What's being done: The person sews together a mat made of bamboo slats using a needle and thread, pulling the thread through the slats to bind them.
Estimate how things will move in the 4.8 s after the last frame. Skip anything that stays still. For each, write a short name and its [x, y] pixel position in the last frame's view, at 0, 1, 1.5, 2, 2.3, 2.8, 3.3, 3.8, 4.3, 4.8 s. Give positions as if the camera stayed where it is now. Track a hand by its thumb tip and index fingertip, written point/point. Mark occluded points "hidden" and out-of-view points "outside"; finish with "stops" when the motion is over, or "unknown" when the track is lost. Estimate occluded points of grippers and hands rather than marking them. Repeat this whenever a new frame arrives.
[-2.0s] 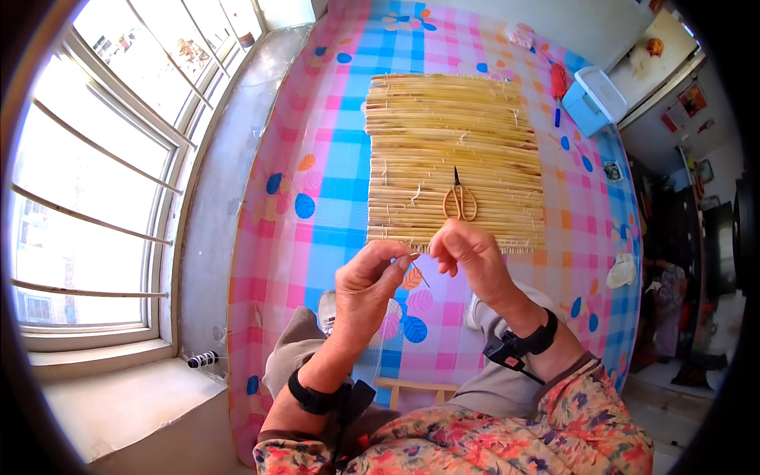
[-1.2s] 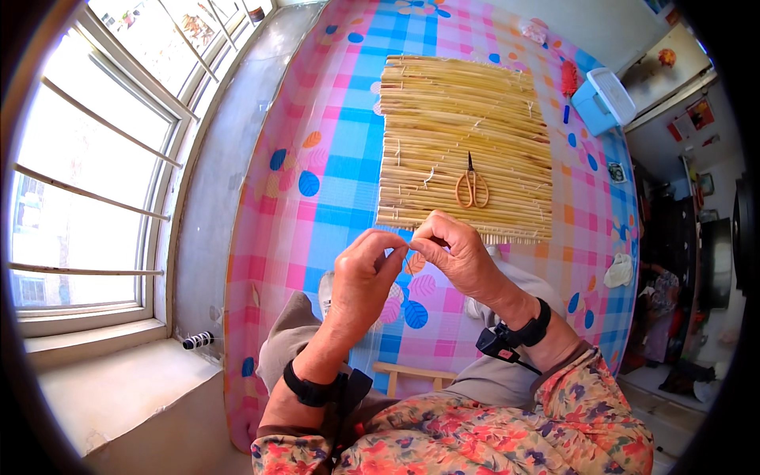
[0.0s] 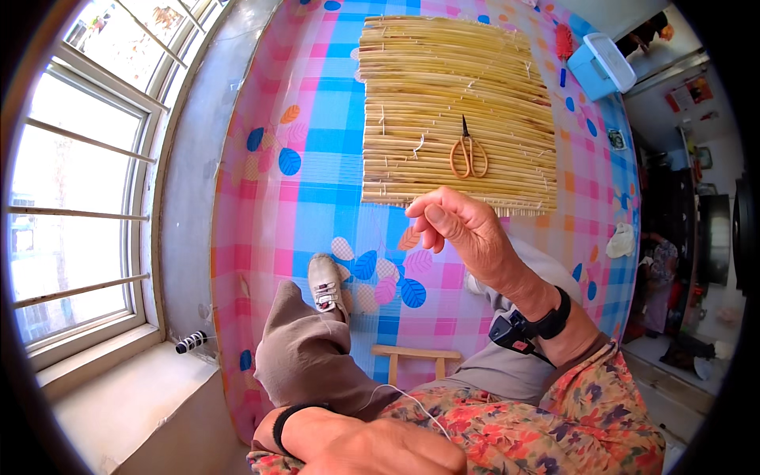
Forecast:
metal sewing needle: [430, 279] [430, 257] [421, 254] [415, 247] [403, 243] [398, 235] [408, 226] [397, 213] [390, 211] [385, 213]
white thread: [404, 393] [376, 342] [372, 340] [371, 347] [366, 344] [371, 338] [368, 341] [365, 342] [361, 345] [357, 345]
left hand: outside [405, 234]/[410, 226] [403, 232]/[405, 228] [409, 235]/[409, 228] [396, 231]/[397, 226] [368, 217]/[378, 213] [371, 219]/[381, 216] [370, 222]/[370, 216] stops
right hand: [430, 211]/[412, 218] [419, 227]/[414, 223] [443, 197]/[431, 230] [416, 222]/[420, 235] [426, 208]/[427, 218] [408, 238]/[414, 220] [415, 230]/[421, 219] [403, 236]/[396, 226] [397, 232]/[388, 226] [395, 237]/[385, 228]

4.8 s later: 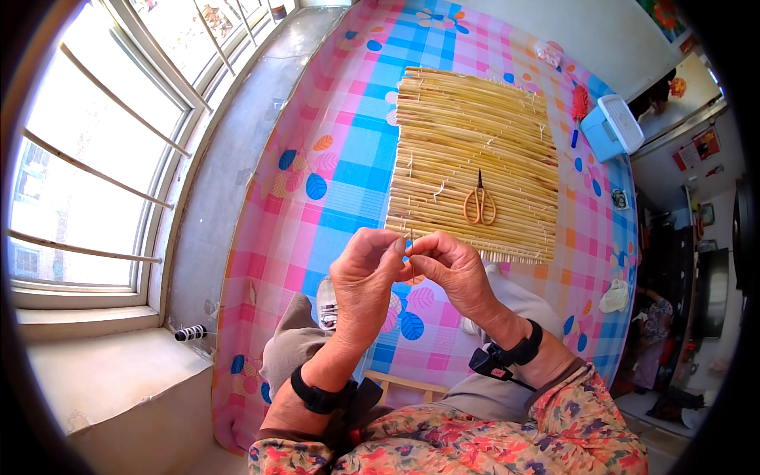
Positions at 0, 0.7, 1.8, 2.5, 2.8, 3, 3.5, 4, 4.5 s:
metal sewing needle: [411, 239] [411, 241] [411, 240] [411, 241] [411, 241] [415, 239] [425, 234] [434, 229] [433, 240]
white thread: [373, 344] [373, 345] [373, 345] [373, 346] [373, 346] [374, 346] [374, 346] [397, 365] [438, 396]
left hand: [401, 244]/[400, 241] [400, 244]/[400, 241] [402, 245]/[400, 244] [403, 245]/[402, 244] [404, 246]/[400, 244] [405, 247]/[402, 245] [405, 247]/[402, 245] [445, 444]/[439, 449] outside

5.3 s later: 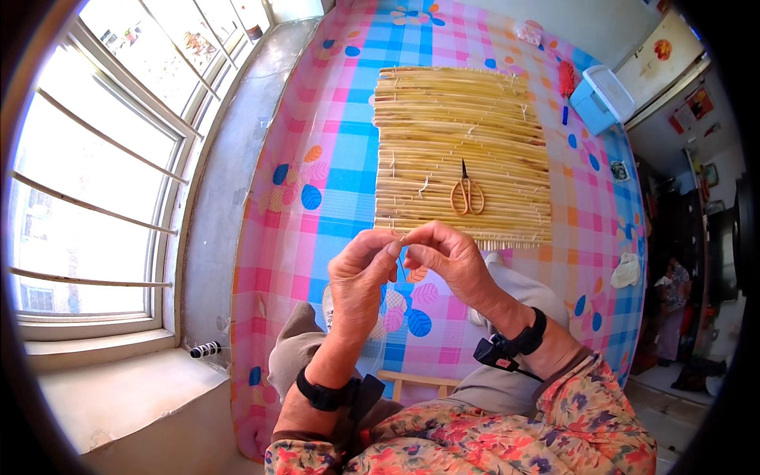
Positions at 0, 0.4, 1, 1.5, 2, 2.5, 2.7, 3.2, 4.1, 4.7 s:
metal sewing needle: [403, 268] [408, 271] [412, 275] [408, 245] [403, 236] stops
white thread: [382, 342] [383, 343] [429, 240] [373, 347] [370, 345] [398, 242] stops
right hand: [415, 249]/[406, 237] [409, 251]/[393, 237] [457, 206]/[446, 215] [407, 256]/[400, 254] stops

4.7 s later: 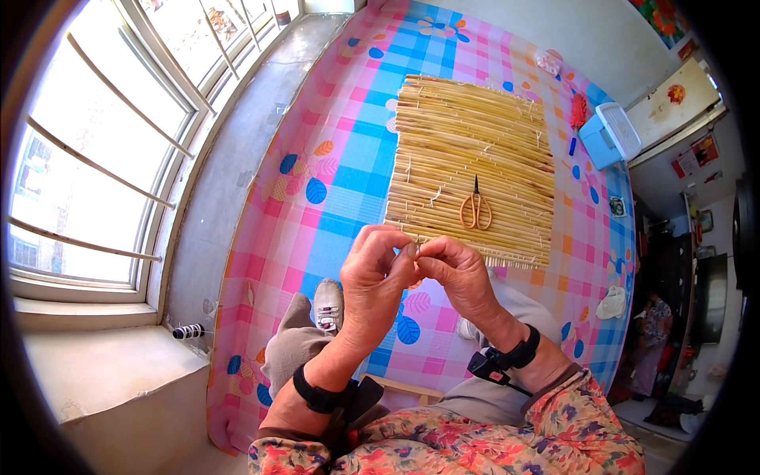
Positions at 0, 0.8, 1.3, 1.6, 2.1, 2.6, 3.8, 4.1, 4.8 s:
metal sewing needle: [419, 243] [425, 242] [430, 245] [429, 242] [422, 269] [428, 274] [440, 284] [433, 278] [422, 242]
white thread: [417, 245] [400, 385] [428, 382] [404, 341] [386, 331] [381, 337] [388, 349] [448, 245] [375, 344]
left hand: [410, 249]/[410, 245] outside outside [421, 264]/[424, 260] [416, 251]/[420, 245] [421, 253]/[424, 244] [436, 256]/[441, 252] [428, 250]/[432, 247] [417, 250]/[417, 244]
right hand: [423, 260]/[416, 256] [424, 262]/[418, 261] [429, 265]/[422, 263] [435, 260]/[426, 255] [435, 253]/[422, 233] [427, 253]/[420, 244] [440, 251]/[440, 249] [477, 220]/[465, 227] [425, 255]/[418, 253]

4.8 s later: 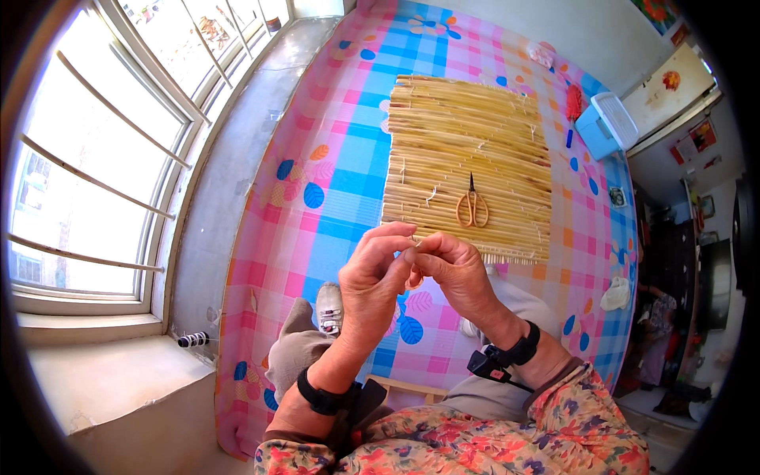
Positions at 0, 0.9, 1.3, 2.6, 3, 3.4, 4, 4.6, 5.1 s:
metal sewing needle: [416, 243] [415, 240] [412, 241] [409, 244] [409, 245] [408, 245] [410, 246] [421, 278] [425, 280]
white thread: [372, 347] [410, 243] [406, 243] [405, 244] [405, 246] [405, 245] [408, 245] [416, 247] [421, 246]
right hand: [419, 256]/[413, 254] [424, 254]/[415, 252] [420, 255]/[411, 254] [417, 257]/[408, 256] [417, 259]/[408, 258] [417, 259]/[408, 258] [416, 260]/[407, 258] [424, 250]/[420, 243] [425, 250]/[428, 245]

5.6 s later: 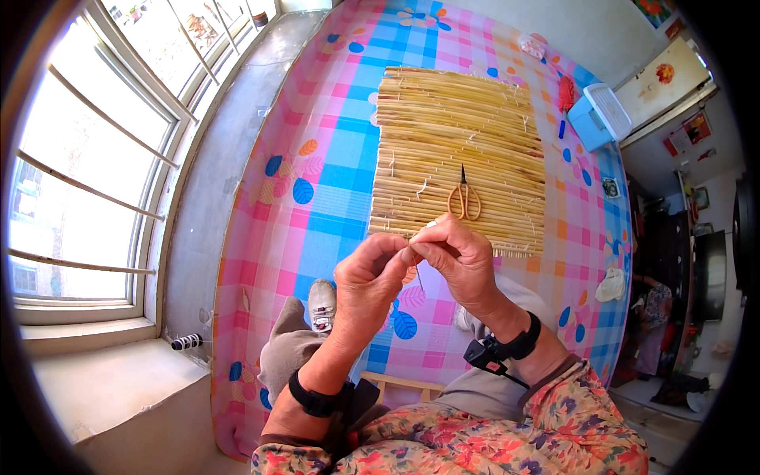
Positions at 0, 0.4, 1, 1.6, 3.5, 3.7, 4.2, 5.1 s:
metal sewing needle: [420, 279] [422, 280] [419, 280] [429, 258] hidden hidden hidden hidden
white thread: [412, 241] [418, 248] [422, 244] [385, 336] [164, 360] [176, 332] [271, 310] [308, 359]
left hand: [410, 252]/[409, 249] [420, 257]/[418, 257] [417, 261]/[415, 260] [428, 274]/[428, 257] [123, 354]/[129, 358] [121, 350]/[125, 352] [168, 325]/[171, 328] [195, 347]/[192, 347]
right hand: [418, 249]/[416, 244] [423, 244]/[427, 240] [444, 229]/[418, 212] [443, 227]/[438, 229] [362, 318]/[361, 327] [526, 197]/[534, 200] [537, 235]/[540, 235] [526, 358]/[525, 354]

